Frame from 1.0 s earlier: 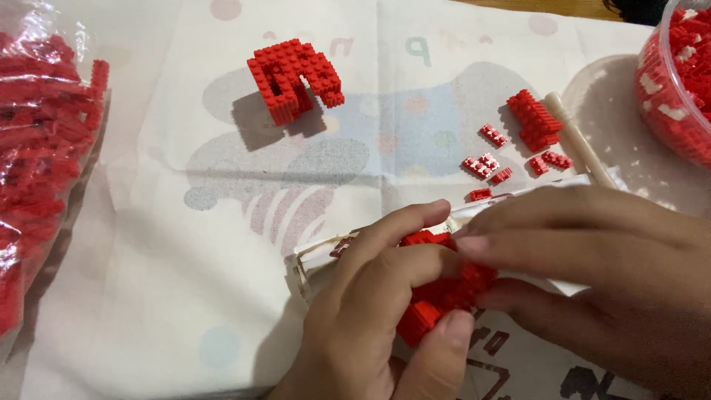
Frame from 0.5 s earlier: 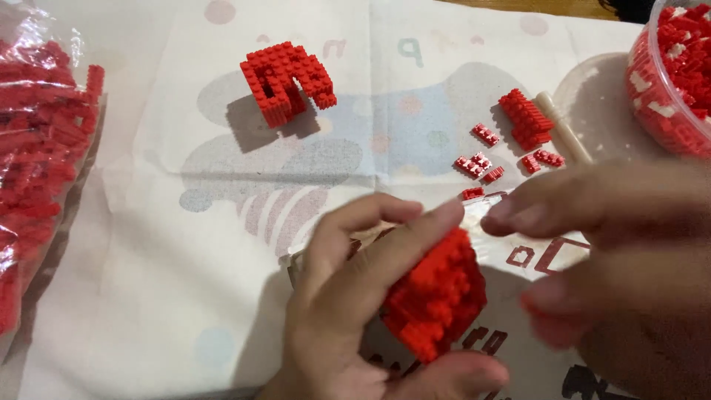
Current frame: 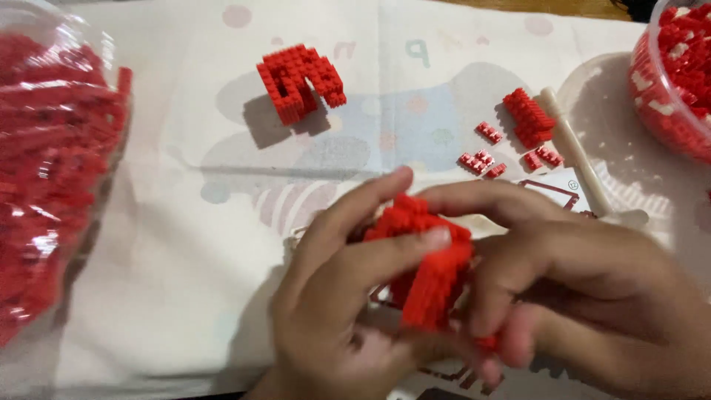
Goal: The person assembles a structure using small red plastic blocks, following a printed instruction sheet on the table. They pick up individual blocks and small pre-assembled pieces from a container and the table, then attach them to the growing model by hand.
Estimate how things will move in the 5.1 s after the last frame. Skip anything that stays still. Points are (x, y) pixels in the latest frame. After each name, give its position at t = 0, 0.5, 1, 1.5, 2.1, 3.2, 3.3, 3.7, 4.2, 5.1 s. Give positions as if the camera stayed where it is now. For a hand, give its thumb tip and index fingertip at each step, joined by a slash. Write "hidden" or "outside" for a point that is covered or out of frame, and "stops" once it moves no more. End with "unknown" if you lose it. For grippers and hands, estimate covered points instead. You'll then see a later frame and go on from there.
red block model under construction: (422, 264) (505, 219) (611, 148) (571, 151) (545, 95) (548, 87) (546, 87) (547, 76) (543, 79) (550, 71)
small red block: (488, 342) (549, 290) (616, 232) (690, 168) (584, 141) (574, 142) (571, 143) hidden hidden hidden
left hand: (491, 356)/(430, 243) (552, 343)/(433, 272) (595, 70)/(592, 71) (575, 153)/(573, 113) (587, 125)/(543, 35) (588, 131)/(550, 35) (590, 128)/(552, 31) (582, 130)/(543, 29) (580, 135)/(548, 31) (590, 129)/(559, 26)
right hand: (485, 338)/(477, 342) (547, 256)/(552, 263) (639, 216)/(658, 223) (694, 177)/(681, 169) (594, 155)/(588, 117) (584, 157)/(579, 135) (586, 157)/(577, 133) (586, 138)/(585, 113) (569, 155)/(579, 122) (571, 149)/(576, 140)

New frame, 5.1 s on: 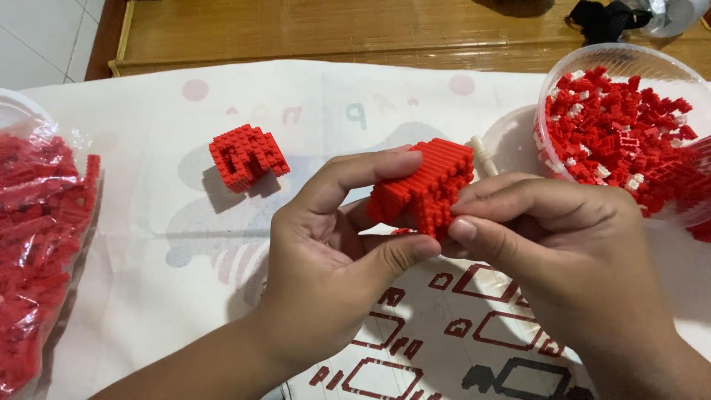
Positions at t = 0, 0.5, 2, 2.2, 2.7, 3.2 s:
red block model under construction: (424, 187) (423, 207) (431, 197) (431, 194) (436, 202) (438, 202)
left hand: (435, 249)/(412, 170) (430, 270)/(413, 176) (433, 252)/(411, 163) (425, 241)/(409, 152) (437, 252)/(418, 167) (440, 255)/(423, 170)
right hand: (455, 235)/(460, 227) (454, 239)/(455, 226) (461, 241)/(457, 228) (467, 247)/(457, 222) (464, 243)/(461, 224) (461, 246)/(464, 235)

